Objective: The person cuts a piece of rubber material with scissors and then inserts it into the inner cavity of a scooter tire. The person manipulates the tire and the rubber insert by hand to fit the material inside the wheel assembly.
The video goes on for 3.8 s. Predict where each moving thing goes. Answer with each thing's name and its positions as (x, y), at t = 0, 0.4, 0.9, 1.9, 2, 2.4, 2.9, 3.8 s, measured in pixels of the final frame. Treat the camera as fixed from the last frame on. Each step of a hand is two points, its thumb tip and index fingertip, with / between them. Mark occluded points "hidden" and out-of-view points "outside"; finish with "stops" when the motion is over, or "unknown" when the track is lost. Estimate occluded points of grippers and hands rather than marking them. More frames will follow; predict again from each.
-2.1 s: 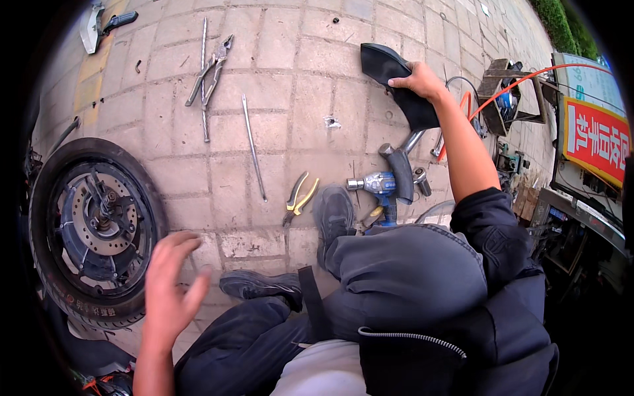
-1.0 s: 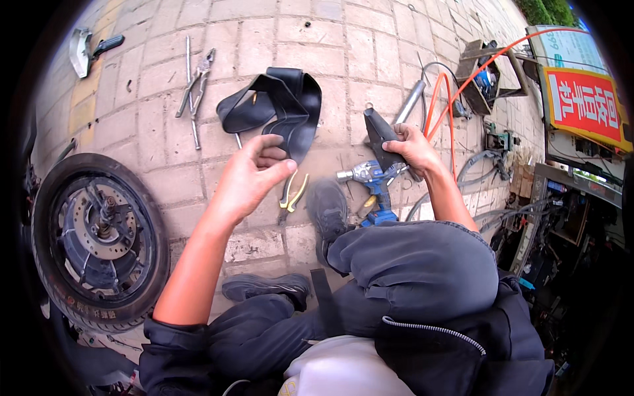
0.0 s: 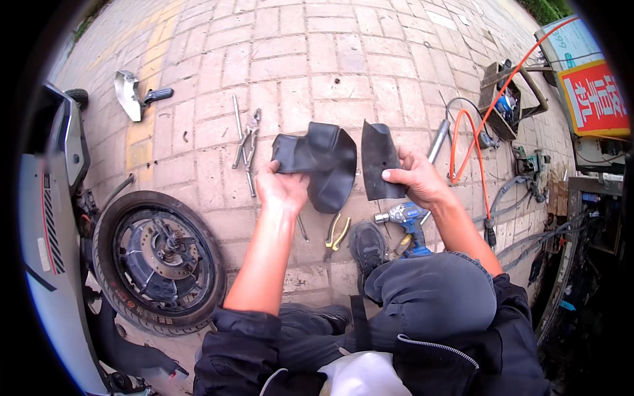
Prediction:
black rubber inner tube: (322, 161) (111, 219) (150, 272) (151, 266) (152, 268) (163, 270) (151, 266) (126, 228)
small cut rubber piece: (380, 160) (145, 83) (178, 215) (127, 211) (126, 217) (136, 217) (129, 212) (139, 220)
left hand: (274, 157)/(292, 142) (81, 231)/(110, 166) (108, 253)/(115, 231) (120, 251)/(123, 220) (121, 250)/(125, 221) (121, 246)/(129, 222) (118, 242)/(121, 218) (123, 226)/(134, 202)
right hand: (386, 174)/(377, 154) (180, 99)/(165, 79) (190, 204)/(174, 205) (150, 223)/(141, 212) (148, 225)/(142, 213) (150, 219)/(151, 211) (153, 217)/(150, 206) (131, 219)/(149, 169)

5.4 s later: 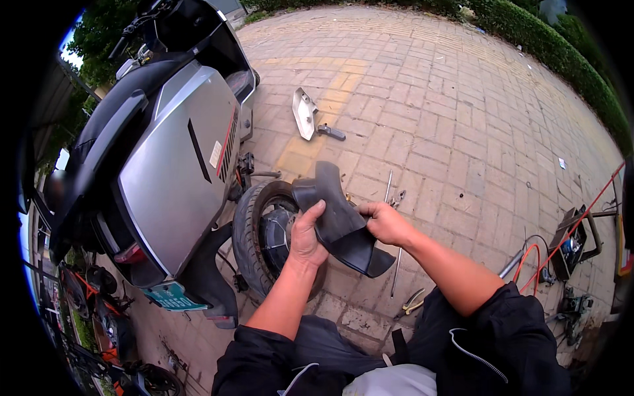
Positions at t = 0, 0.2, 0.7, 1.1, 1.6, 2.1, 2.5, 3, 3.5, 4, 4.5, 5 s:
black rubber inner tube: (342, 233) (339, 235) (347, 232) (348, 240) (343, 230) (385, 224) (340, 215) (360, 205) (359, 224) (368, 228) (357, 219) (349, 200)
small cut rubber piece: (335, 203) (337, 206) (341, 213) (341, 219) (338, 215) (374, 206) (324, 232) hidden hidden hidden hidden hidden
left hand: (321, 204)/(329, 195) (331, 207)/(329, 196) (346, 206)/(335, 198) (333, 206)/(326, 194) (328, 204)/(323, 190) (359, 229)/(359, 179) (318, 197)/(314, 191) (364, 225)/(345, 202) (346, 209)/(350, 204) (352, 202)/(363, 206) (321, 185)/(337, 174) (314, 180)/(327, 173)
right hand: (365, 226)/(348, 217) (367, 211)/(355, 203) (345, 218)/(341, 205) (351, 208)/(345, 206) (346, 217)/(347, 198) (371, 196)/(366, 199) (358, 183)/(358, 174) (344, 196)/(350, 189) (352, 200)/(352, 195) (358, 203)/(366, 207) (351, 213)/(349, 219) (354, 205)/(353, 206)

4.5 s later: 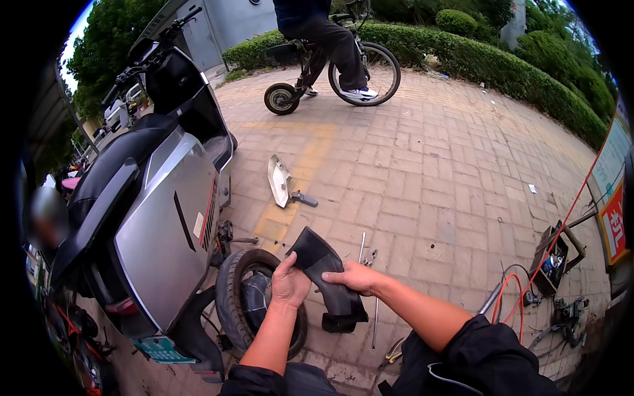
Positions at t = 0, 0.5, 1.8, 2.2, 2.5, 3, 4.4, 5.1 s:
black rubber inner tube: (330, 282) (321, 266) (327, 292) (323, 291) (316, 292) (297, 310) (321, 290) (306, 294)
small cut rubber piece: hidden hidden (319, 295) (315, 298) (309, 300) (291, 321) (312, 298) (298, 301)
scooter wheel with tire: (258, 302) (258, 302) (268, 300) (268, 298) (265, 298) (257, 302) (269, 288) (265, 288)
left hand: (295, 254)/(309, 243) (288, 250)/(300, 243) (257, 306)/(243, 299) (252, 303)/(235, 296) (245, 306)/(235, 298) (241, 309)/(231, 299) (272, 302)/(237, 299) (254, 300)/(237, 291)
right hand: (324, 277)/(323, 282) (325, 270)/(325, 271) (315, 281)/(313, 280) (314, 291)/(309, 289) (310, 295)/(305, 292) (291, 314)/(287, 311) (314, 289)/(311, 286) (300, 293)/(296, 290)

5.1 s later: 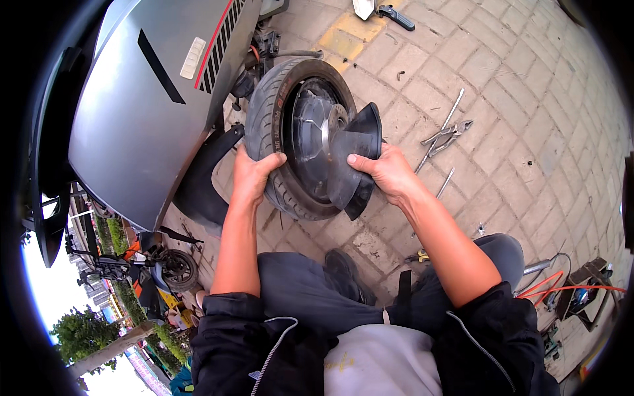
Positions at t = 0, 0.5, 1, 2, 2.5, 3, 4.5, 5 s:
black rubber inner tube: (358, 160) (332, 158) (351, 141) (370, 134) (340, 151) (330, 148) (375, 165) (375, 165)
small cut rubber piece: (343, 168) (314, 158) hidden hidden (318, 173) (310, 170) hidden hidden
scooter wheel with tire: (301, 139) (296, 144) (311, 146) (318, 148) (302, 147) (300, 154) (299, 179) (299, 180)
left hand: (282, 154)/(265, 134) (292, 163)/(275, 145) (290, 169)/(274, 147) (293, 142)/(285, 122) (297, 146)/(288, 129) (289, 154)/(285, 137) (296, 199)/(277, 168) (300, 204)/(296, 181)
right hand: (350, 158)/(345, 148) (314, 141)/(313, 135) (302, 145)/(311, 138) (306, 144)/(312, 136) (305, 151)/(322, 145) (293, 147)/(308, 142) (312, 169)/(293, 159) (319, 169)/(301, 157)

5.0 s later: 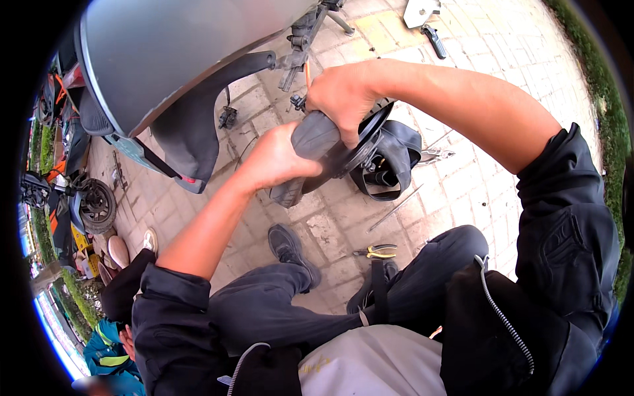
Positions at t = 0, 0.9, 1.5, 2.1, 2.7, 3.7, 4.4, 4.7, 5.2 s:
black rubber inner tube: (389, 158) (386, 157) (384, 162) (384, 165) (382, 163) (372, 161) (374, 149) (382, 151) (375, 140)
small cut rubber piece: hidden hidden hidden hidden (374, 175) (342, 185) (340, 180) (338, 183) (336, 174)
scooter wheel with tire: (325, 144) (340, 133) stops
left hand: (319, 170)/(313, 142) (325, 150)/(313, 121) (321, 150)/(311, 121) (327, 147)/(315, 118) (337, 145)/(326, 121) (347, 145)/(328, 116) (342, 135)/(338, 114) (347, 138)/(339, 113) (353, 135)/(337, 106)
right hand: (358, 142)/(334, 121) (396, 148)/(411, 146) (381, 161)/(377, 162) (397, 172)/(384, 164) (382, 189)/(378, 162) (351, 175)/(354, 158) (339, 154)/(349, 145) (344, 148)/(350, 146) (355, 141)/(350, 145)

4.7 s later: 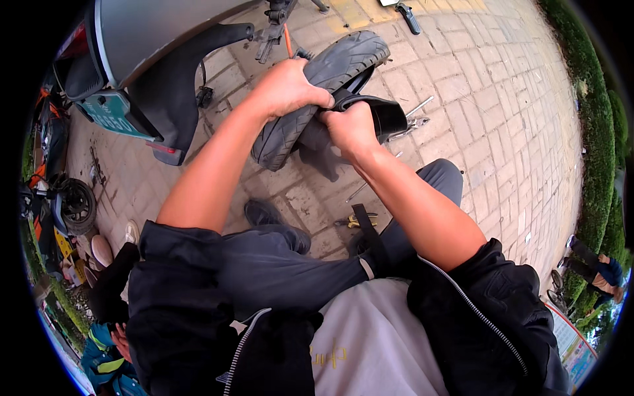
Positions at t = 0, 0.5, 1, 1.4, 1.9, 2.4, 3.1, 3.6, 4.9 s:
black rubber inner tube: (359, 117) (355, 107) (329, 95) (323, 98) (314, 85) (314, 87) (312, 81) hidden (330, 94)
scooter wheel with tire: (319, 94) (318, 93) (314, 94) (312, 88) (296, 85) (300, 86) (299, 85) (307, 88) (298, 93)
left hand: (324, 100)/(316, 80) (331, 96)/(314, 73) (305, 98)/(276, 51) (292, 105)/(265, 43) (265, 102)/(234, 48) (268, 99)/(242, 44) (262, 95)/(234, 53) (257, 55)/(236, 41) (286, 78)/(253, 52)
right hand: (321, 112)/(327, 110) (333, 103)/(328, 108) (358, 71)/(356, 72) (316, 105)/(327, 89) (263, 110)/(274, 99) (277, 112)/(296, 69) (268, 83)/(276, 64) (281, 108)/(284, 96) (277, 127)/(272, 137)

